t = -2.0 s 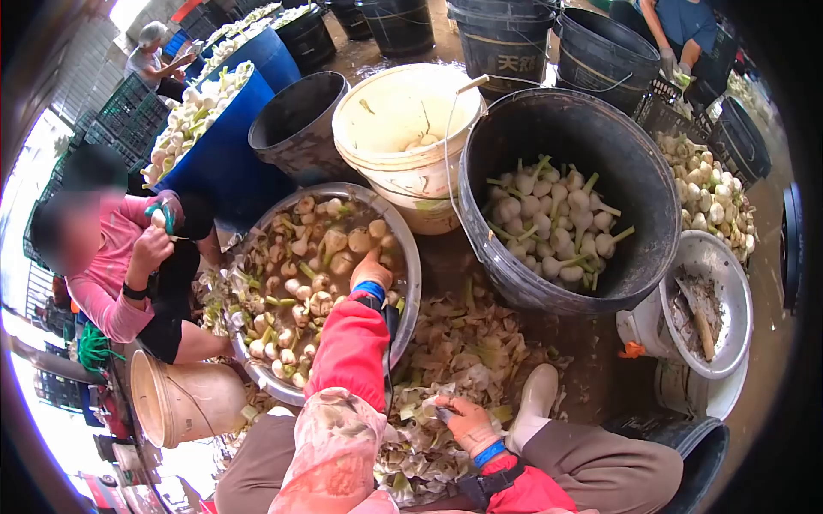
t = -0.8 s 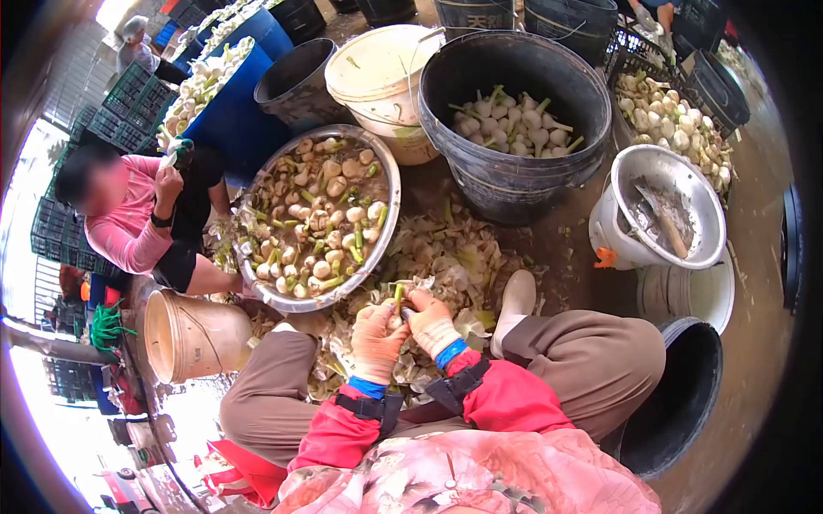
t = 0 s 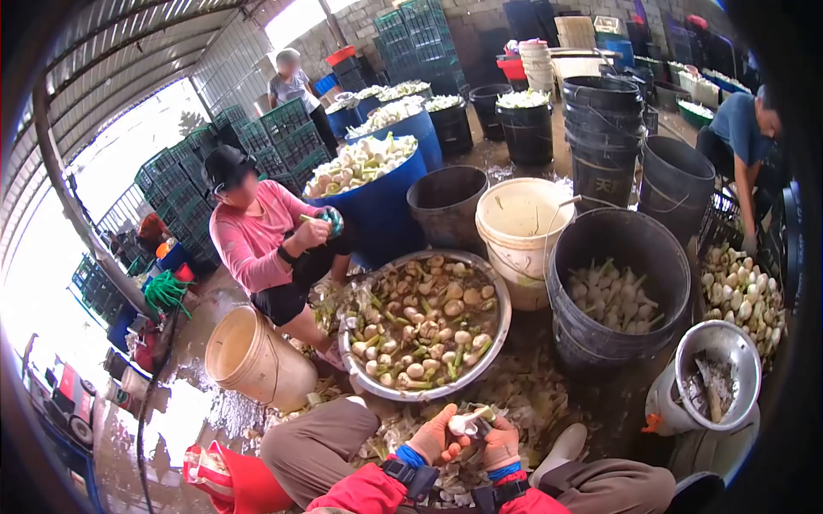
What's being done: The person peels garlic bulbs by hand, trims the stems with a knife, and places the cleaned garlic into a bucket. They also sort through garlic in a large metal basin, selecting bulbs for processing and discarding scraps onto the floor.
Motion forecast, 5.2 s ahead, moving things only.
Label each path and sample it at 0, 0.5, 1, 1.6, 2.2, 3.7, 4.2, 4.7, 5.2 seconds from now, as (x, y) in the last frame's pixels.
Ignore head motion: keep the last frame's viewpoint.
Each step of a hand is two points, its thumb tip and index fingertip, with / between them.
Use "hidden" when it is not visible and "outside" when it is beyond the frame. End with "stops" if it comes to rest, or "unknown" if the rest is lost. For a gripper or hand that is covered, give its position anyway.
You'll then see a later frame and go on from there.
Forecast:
small knife: (482, 427) (478, 428) (479, 429) (500, 425) (493, 425) (491, 423) stops
garlic bulb with stem: (464, 423) (468, 428) (437, 421) (443, 415) hidden hidden hidden hidden hidden
left hand: (452, 407)/(470, 420) (459, 416)/(467, 416) (426, 408)/(438, 409) (438, 400)/(443, 397) (479, 358)/(477, 356) (459, 412)/(468, 405) (456, 403)/(479, 417) (445, 375)/(455, 387) (465, 429)/(469, 413)
right hand: (477, 421)/(478, 412) (484, 428)/(478, 417) (482, 428)/(484, 408) (498, 422)/(502, 409) (499, 426)/(493, 412) (489, 423)/(488, 408) (494, 422)/(488, 406) (488, 427)/(484, 407) (489, 420)/(487, 408)

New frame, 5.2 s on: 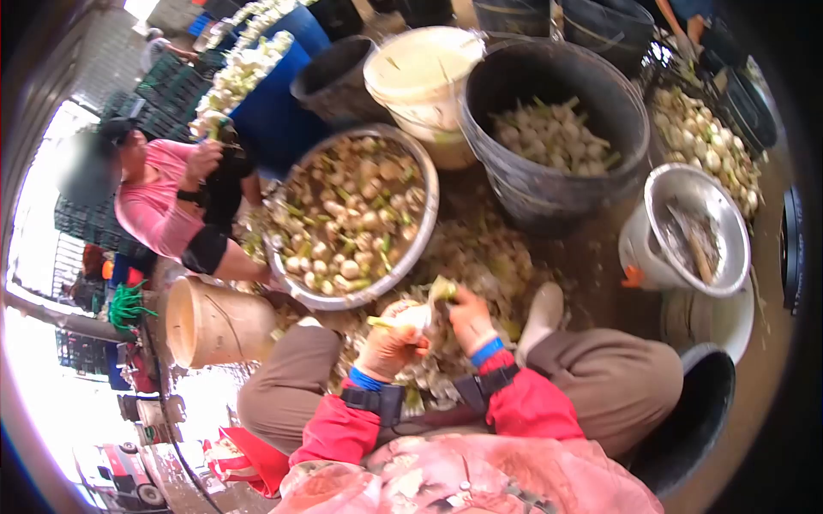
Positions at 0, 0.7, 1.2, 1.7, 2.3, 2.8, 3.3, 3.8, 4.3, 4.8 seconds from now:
small knife: (441, 307) (432, 323) (459, 304) (445, 320) (440, 305) (437, 317) (436, 313) (427, 322) (424, 322) (445, 309)
garlic bulb with stem: (410, 320) (409, 327) (370, 318) (543, 107) hidden hidden hidden hidden hidden hidden
garlic bulb with stem: hidden hidden hidden hidden (396, 237) (422, 327) (418, 313) (402, 310) (393, 326) (393, 324)
left hand: (410, 330)/(413, 306) (419, 331)/(392, 291) (350, 306)/(373, 310) (407, 157)/(406, 154) (388, 238)/(393, 231) (435, 339)/(417, 313) (409, 316)/(418, 300) (406, 307)/(396, 295) (394, 316)/(388, 310) (373, 310)/(383, 304)
right hand: (443, 305)/(437, 291) (435, 327)/(420, 303) (457, 304)/(449, 288) (447, 324)/(430, 307) (434, 302)/(435, 293) (428, 316)/(427, 296) (432, 312)/(427, 295) (424, 318)/(418, 302) (425, 321)/(422, 301) (439, 306)/(438, 282)

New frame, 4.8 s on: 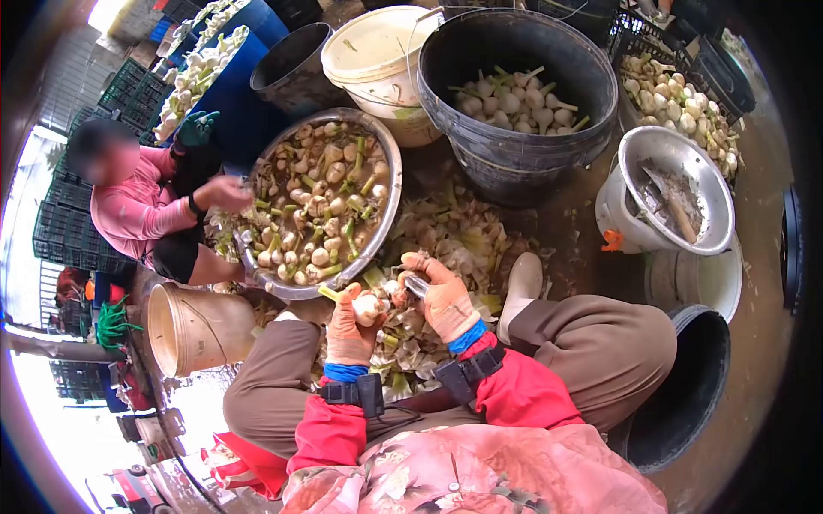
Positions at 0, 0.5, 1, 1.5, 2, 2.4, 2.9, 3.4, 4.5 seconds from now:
small knife: (417, 287) (400, 299) (395, 304) (398, 306) (411, 294) (416, 295) (424, 289) (430, 287) (385, 286)
garlic bulb with stem: (365, 307) (387, 309) (377, 301) (366, 304) (380, 307) (376, 311) (389, 289) (520, 41) hidden
left hand: (343, 294)/(353, 288) (383, 299)/(376, 300) (371, 300)/(367, 295) (355, 312)/(353, 298) (375, 317)/(366, 298) (358, 316)/(361, 290) (366, 277)/(390, 278) (329, 93)/(354, 93) (359, 288)/(353, 266)
right hand: (410, 284)/(406, 260) (402, 299)/(398, 282) (398, 305)/(393, 289) (401, 298)/(397, 281) (411, 296)/(403, 272) (409, 288)/(406, 279) (422, 292)/(415, 278) (431, 294)/(416, 275) (381, 284)/(384, 262)

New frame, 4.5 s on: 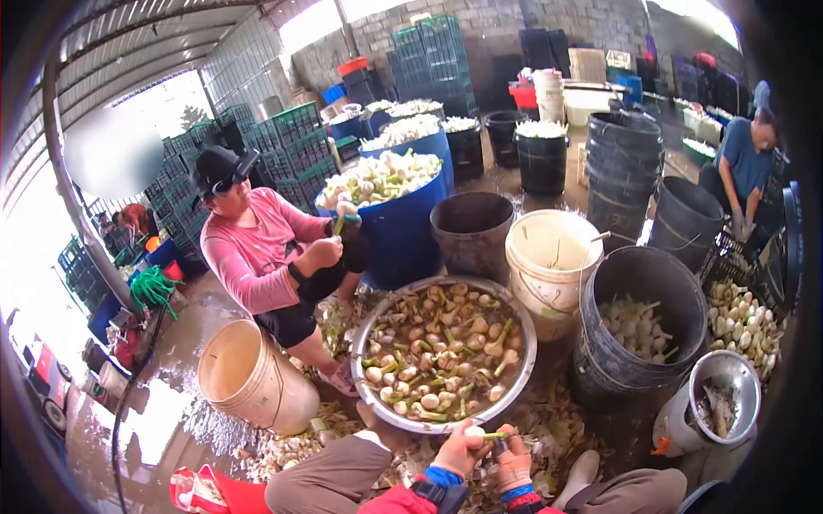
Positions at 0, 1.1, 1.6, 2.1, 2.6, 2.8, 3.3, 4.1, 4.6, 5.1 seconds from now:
small knife: (499, 446) (500, 460) (489, 457) (487, 459) (487, 465) (524, 449) (477, 467) (525, 452) (527, 441) (510, 464)
garlic bulb with stem: (475, 436) (474, 457) (470, 449) (464, 467) (464, 466) (457, 461) (463, 459) hidden hidden hidden
garlic bulb with stem: (509, 359) (509, 359) (509, 359) (509, 359) (509, 359) (509, 359) (509, 359) (517, 392) (522, 421) (500, 463)
left hand: (480, 441)/(472, 422) (459, 446)/(477, 442) (450, 424)/(476, 439) (469, 472)/(470, 449) (465, 460)/(461, 449) (442, 452)/(448, 450) (443, 460)/(455, 459) (518, 347)/(505, 358) (526, 433)/(529, 415) (513, 473)/(511, 442)
right hand: (497, 444)/(505, 428) (497, 458)/(497, 447) (495, 462)/(494, 441) (490, 453)/(489, 447) (487, 463)/(485, 447) (521, 445)/(524, 430) (477, 468)/(477, 457) (521, 451)/(522, 440) (525, 440)/(525, 430) (506, 459)/(503, 446)

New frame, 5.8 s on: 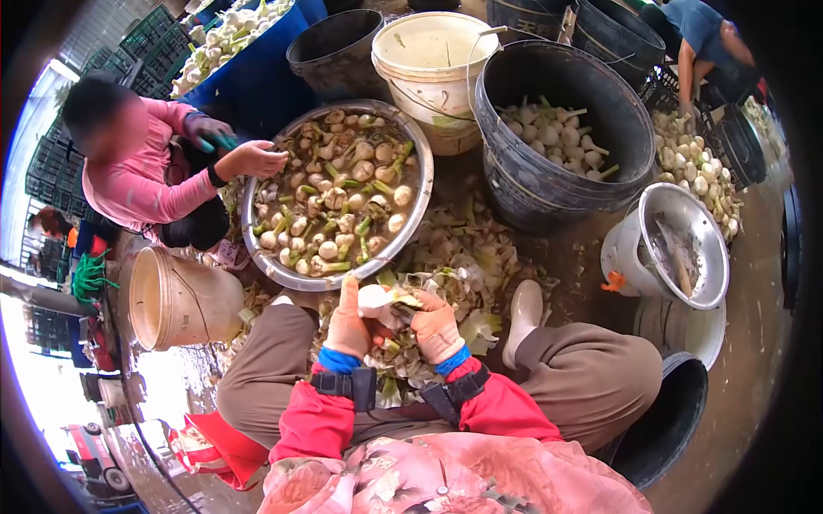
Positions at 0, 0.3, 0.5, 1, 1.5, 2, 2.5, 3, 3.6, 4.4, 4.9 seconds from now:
small knife: (404, 310) (400, 316) (424, 296) (399, 323) (432, 299) (403, 311) (402, 312) (420, 300) (445, 293) (418, 293) (419, 304)
garlic bulb with stem: (374, 299) (371, 305) (363, 323) (386, 318) (348, 316) (384, 317) (337, 317) (367, 316) (426, 26) hidden hidden
large garlic bulb with stem: (403, 195) (403, 195) (403, 195) (403, 195) (403, 195) (403, 195) (403, 195) (403, 195) (403, 195) (390, 289) (378, 306)
left hand: (355, 283)/(384, 289) (387, 304)/(355, 287) (356, 300)/(362, 299) (387, 311)/(381, 307) (323, 306)/(340, 301) (379, 323)/(374, 300) (310, 314)/(336, 305) (346, 315)/(371, 316) (420, 149)/(417, 145) (391, 299)/(397, 276) (351, 305)/(367, 288)
right hand: (406, 314)/(397, 291) (396, 319)/(388, 304) (423, 292)/(421, 284) (400, 318)/(393, 298) (434, 295)/(425, 275) (401, 302)/(398, 286) (406, 311)/(399, 284) (419, 295)/(418, 276) (442, 286)/(442, 270) (415, 287)/(414, 271) (415, 303)/(407, 281)

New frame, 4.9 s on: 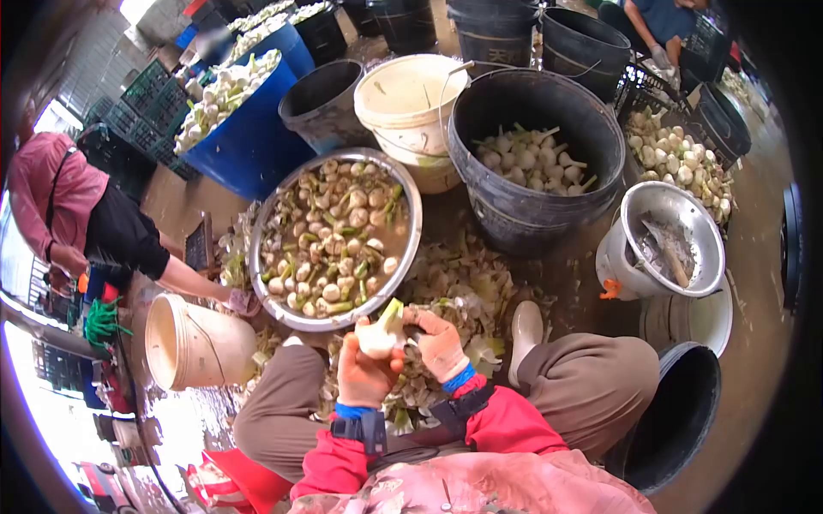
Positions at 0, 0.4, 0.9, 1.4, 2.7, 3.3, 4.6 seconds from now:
small knife: (414, 332) (409, 334) (403, 335) (431, 330) (421, 335) hidden (428, 323)
large garlic bulb with stem: (378, 338) (390, 344) (375, 334) (365, 354) (352, 355) (349, 360) hidden
left hand: (351, 337)/(365, 321) (394, 354)/(388, 325) (383, 339)/(352, 323) (352, 347)/(354, 335) (333, 355)/(338, 340) (324, 355)/(338, 341) (374, 231)/(366, 219)
right hand: (410, 331)/(401, 312) (400, 331)/(395, 319) (398, 338)/(385, 325) (438, 328)/(432, 311) (417, 336)/(410, 320) (419, 347)/(410, 331) (424, 321)/(423, 317)

